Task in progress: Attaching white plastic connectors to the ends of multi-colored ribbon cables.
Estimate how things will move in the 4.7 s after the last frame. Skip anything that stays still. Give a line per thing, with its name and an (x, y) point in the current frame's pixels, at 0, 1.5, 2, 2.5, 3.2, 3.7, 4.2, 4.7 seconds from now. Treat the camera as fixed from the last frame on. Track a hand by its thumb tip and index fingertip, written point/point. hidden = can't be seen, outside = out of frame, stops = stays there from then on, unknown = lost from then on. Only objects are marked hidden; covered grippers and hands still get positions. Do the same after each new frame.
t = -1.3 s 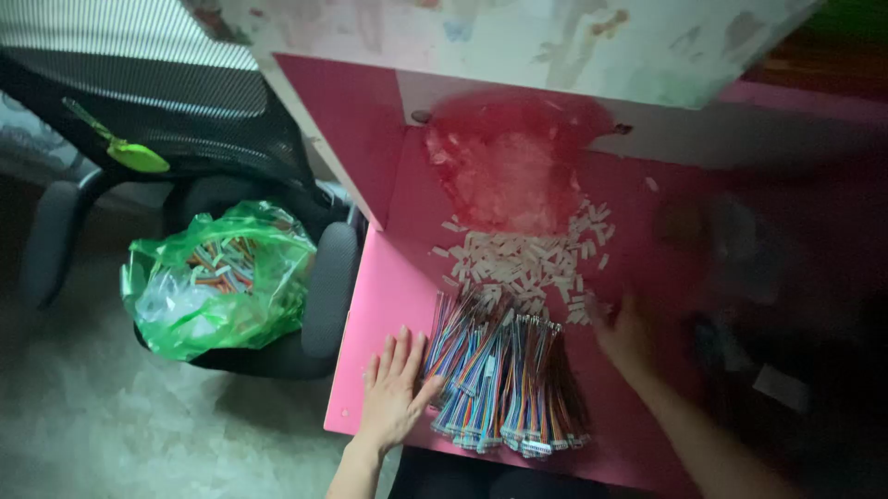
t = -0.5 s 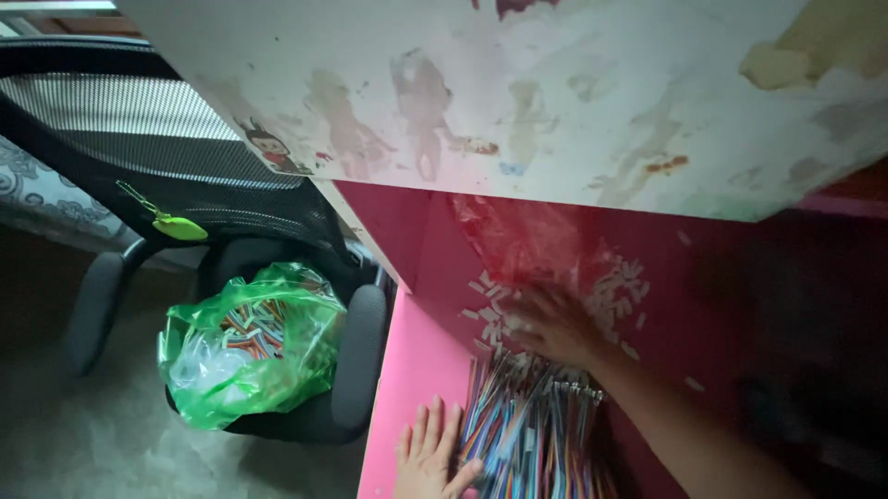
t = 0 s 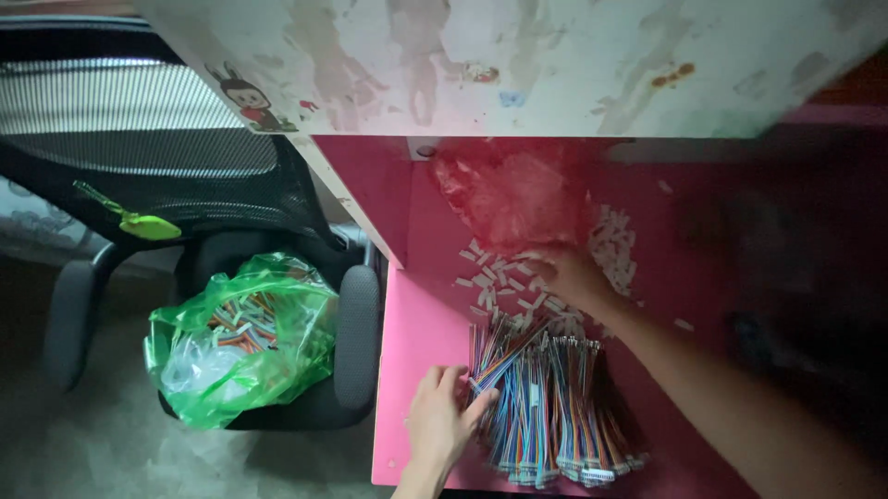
handful of white plastic connectors: (544, 274) (544, 395) (567, 398) (553, 401) (553, 397) (535, 396) (545, 396) (552, 401)
multi-colored ribbon cable: (502, 360) (450, 343) (478, 433) (477, 469) (474, 484) (451, 461) (470, 457) (470, 456)
left hand: (490, 393)/(463, 367) (471, 355)/(486, 351) (467, 368)/(484, 369) (501, 414)/(516, 412) (497, 419)/(507, 423) (474, 399)/(490, 394) (506, 407)/(519, 413) (506, 409)/(521, 406)
right hand: (524, 266)/(515, 252) (500, 405)/(507, 421) (525, 417)/(513, 424) (519, 366)/(506, 386) (503, 380)/(481, 390) (526, 361)/(487, 363) (531, 363)/(497, 362) (526, 369)/(514, 371)

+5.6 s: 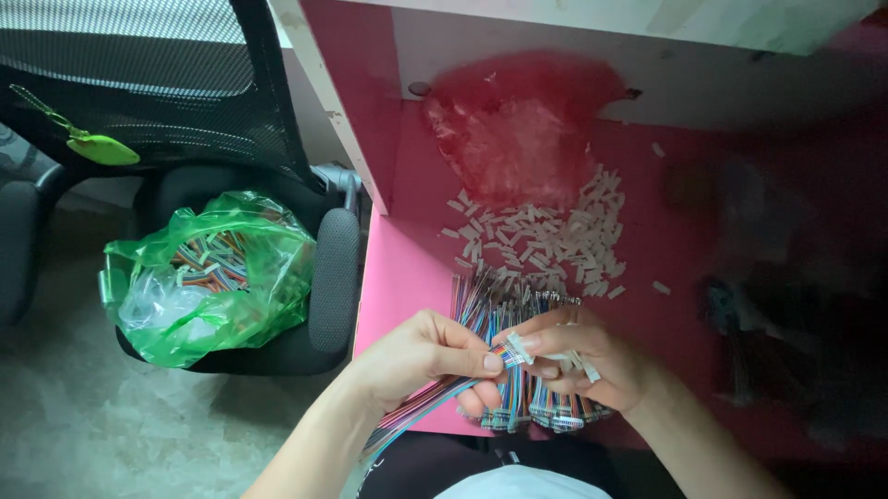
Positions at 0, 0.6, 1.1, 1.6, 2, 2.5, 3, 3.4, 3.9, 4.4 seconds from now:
handful of white plastic connectors: (566, 359) (566, 359) (550, 336) (536, 340) (527, 352) (522, 339) (547, 339) (552, 328) (527, 375) (516, 365)
multi-colored ribbon cable: (433, 396) (429, 398) (415, 399) (433, 387) (448, 390) (446, 361) (401, 325) (401, 315) stops
multi-colored ribbon cable: hidden hidden hidden hidden hidden hidden hidden (454, 321) (434, 320) (446, 296)
left hand: (494, 360)/(499, 373) (494, 364)/(496, 381) (487, 368)/(488, 381) (486, 371)/(483, 384) (479, 372)/(478, 400) (477, 363)/(466, 386) (408, 298)/(418, 314) (442, 377)/(423, 355) (423, 357)/(414, 363) (474, 356)/(488, 345)
right hand: (534, 340)/(509, 343) (528, 344)/(499, 346) (518, 346)/(495, 348) (496, 358)/(487, 362) (491, 365)/(483, 362) (493, 344)/(485, 346) (517, 307)/(505, 313) (540, 295)/(525, 302) (489, 338)/(476, 353) (477, 375)/(482, 394)

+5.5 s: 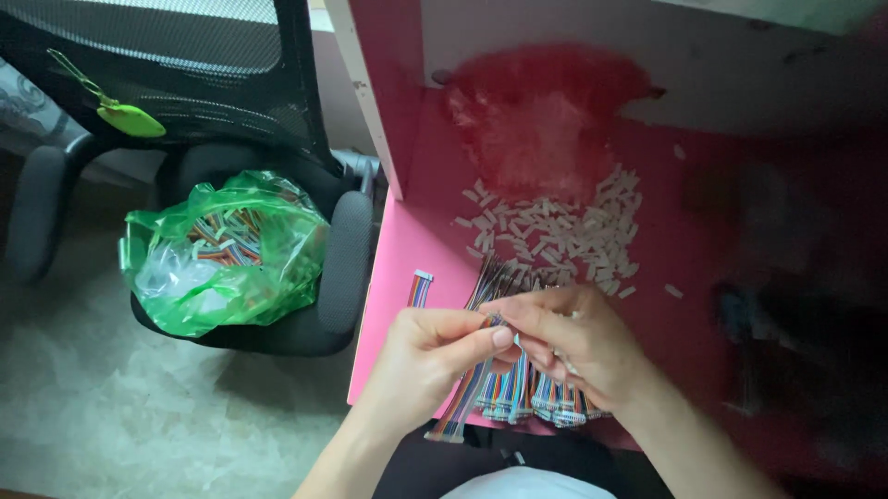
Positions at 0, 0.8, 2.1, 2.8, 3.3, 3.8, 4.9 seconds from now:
handful of white plastic connectors: (562, 360) (553, 335) (562, 374) (562, 375) (555, 374) (571, 378) (563, 353)
multi-colored ribbon cable: (469, 381) (456, 381) (437, 405) (441, 401) (442, 401) (438, 408) (457, 388)
left hand: (502, 335)/(514, 338) (490, 329)/(504, 335) (493, 372)/(497, 388) (494, 365)/(497, 377) (495, 362)/(505, 372) (495, 373)/(500, 389) (502, 381)/(499, 393)
right hand: (514, 303)/(492, 315) (537, 287)/(494, 304) (531, 353)/(508, 354) (528, 345)/(508, 348) (525, 337)/(508, 346) (530, 347)/(509, 355) (519, 360)/(514, 361)

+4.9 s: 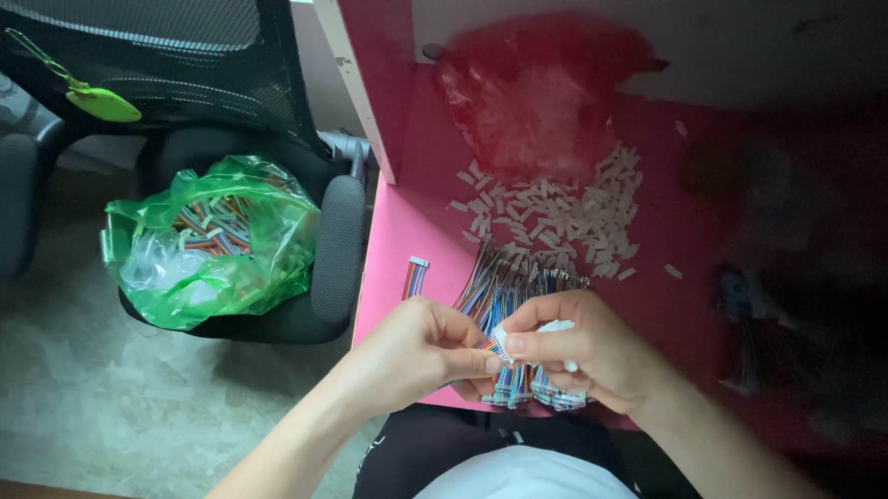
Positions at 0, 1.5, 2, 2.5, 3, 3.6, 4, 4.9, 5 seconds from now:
handful of white plastic connectors: (558, 333) (541, 332) (537, 334) (567, 313) (528, 375) (531, 364) (567, 342) (545, 340) (549, 345)
multi-colored ribbon cable: (451, 371) (449, 340) (450, 346) (423, 280) stops
multi-colored ribbon cable: hidden hidden hidden (469, 292) (467, 275) (448, 308) (480, 388) (451, 388) (452, 388)
left hand: (497, 363)/(494, 375) (485, 343)/(469, 374) (476, 340)/(466, 362) (455, 334)/(435, 314) (476, 325)/(461, 301) (423, 250)/(446, 254) (505, 331)/(520, 333) (500, 340)/(513, 344) (498, 343)/(512, 348)
right hand: (514, 341)/(509, 342) (498, 329)/(487, 331) (493, 327)/(484, 330) (559, 265)/(541, 288) (488, 335)/(495, 356) (492, 372)/(491, 388) (521, 295)/(511, 323) (520, 308)/(481, 293) (521, 308)/(492, 294)

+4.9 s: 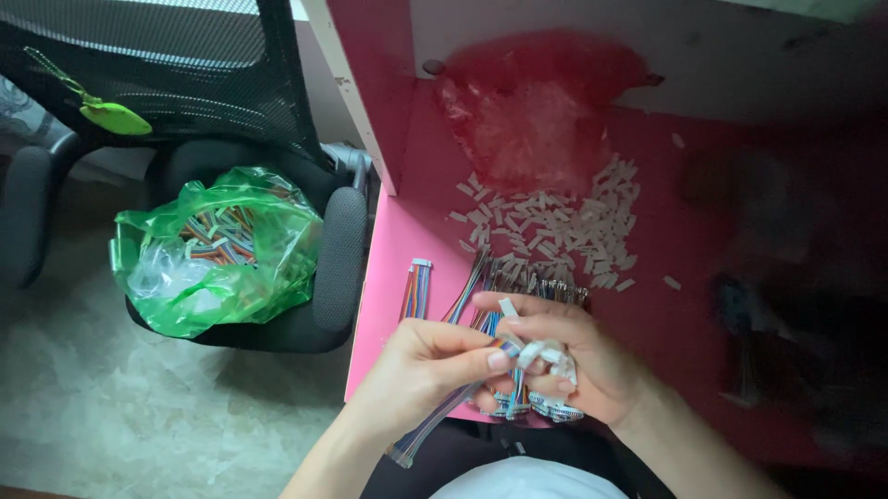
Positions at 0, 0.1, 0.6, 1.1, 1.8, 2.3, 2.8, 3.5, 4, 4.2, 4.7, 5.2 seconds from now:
handful of white plastic connectors: (544, 355) (549, 359) (543, 357) (559, 364) (555, 345) (554, 328) (548, 334) (560, 348) (539, 390) (542, 386) (541, 379) (584, 356)
multi-colored ribbon cable: (451, 402) (451, 402) (444, 404) (422, 401) (418, 406) (425, 385) (438, 384) (422, 305) stops
multi-colored ribbon cable: (468, 288) (468, 288) (468, 288) (468, 288) (468, 288) (468, 288) (468, 288) (468, 288) (481, 271) (488, 258) (467, 318) (506, 401)
left hand: (499, 355)/(513, 359) (497, 358)/(511, 362) (493, 355)/(508, 357) (482, 376)/(485, 388) (488, 378)/(482, 392) (491, 351)/(491, 373) (495, 351)/(491, 373) (453, 319)/(431, 297) (476, 305)/(477, 307) (490, 314)/(499, 309) (440, 257)/(459, 253) (519, 342)/(534, 347)
right hand: (520, 323)/(481, 307) (520, 322)/(492, 308) (525, 327)/(494, 337) (521, 354)/(507, 364) (517, 353)/(502, 355) (509, 350)/(500, 347) (507, 338)/(495, 341) (536, 300)/(521, 307) (492, 348)/(487, 359) (496, 343)/(488, 354) (503, 384)/(490, 391) (536, 293)/(517, 322)

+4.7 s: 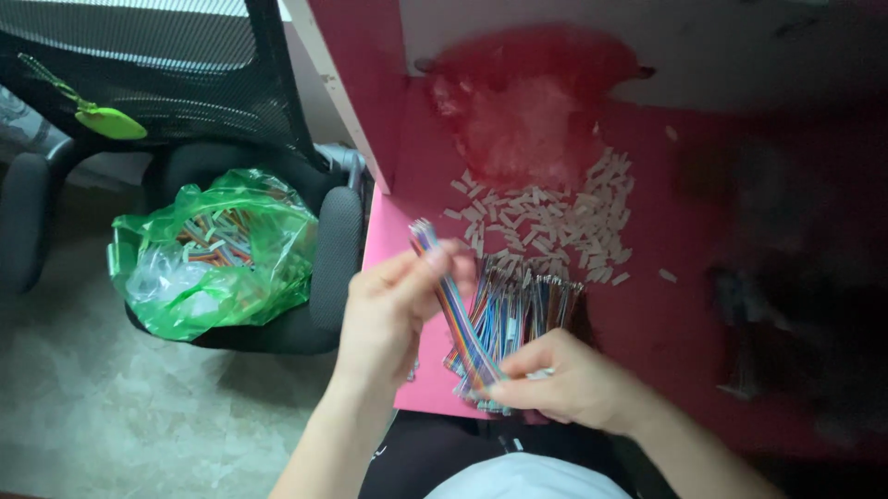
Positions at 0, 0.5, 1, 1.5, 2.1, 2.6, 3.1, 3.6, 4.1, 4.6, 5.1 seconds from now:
handful of white plastic connectors: (538, 374) (580, 349) (575, 365) (556, 360) hidden hidden (560, 373) (547, 359) (541, 348) (554, 364) (576, 378)
multi-colored ribbon cable: (455, 312) (492, 392) (476, 410) (466, 402) (437, 418) (447, 395) (446, 390) (449, 400) (438, 417) (432, 419) (424, 419)
left hand: (435, 254)/(454, 249) (514, 337)/(530, 342) (511, 347)/(523, 356) (509, 348)/(520, 360) (499, 353)/(507, 367) (496, 334)/(508, 350) (480, 328)/(494, 332) (492, 348)/(510, 354) (501, 373)/(514, 382) (504, 380)/(514, 392) (494, 383)/(501, 396)
right hand: (500, 380)/(488, 387) (531, 288)/(513, 317) (514, 300)/(499, 329) (511, 301)/(491, 324) (503, 314)/(475, 327) (500, 311)/(479, 318) (520, 301)/(491, 324) (520, 322)/(484, 310) (510, 346)/(487, 345) (524, 374)/(491, 367) (538, 358)/(513, 359)

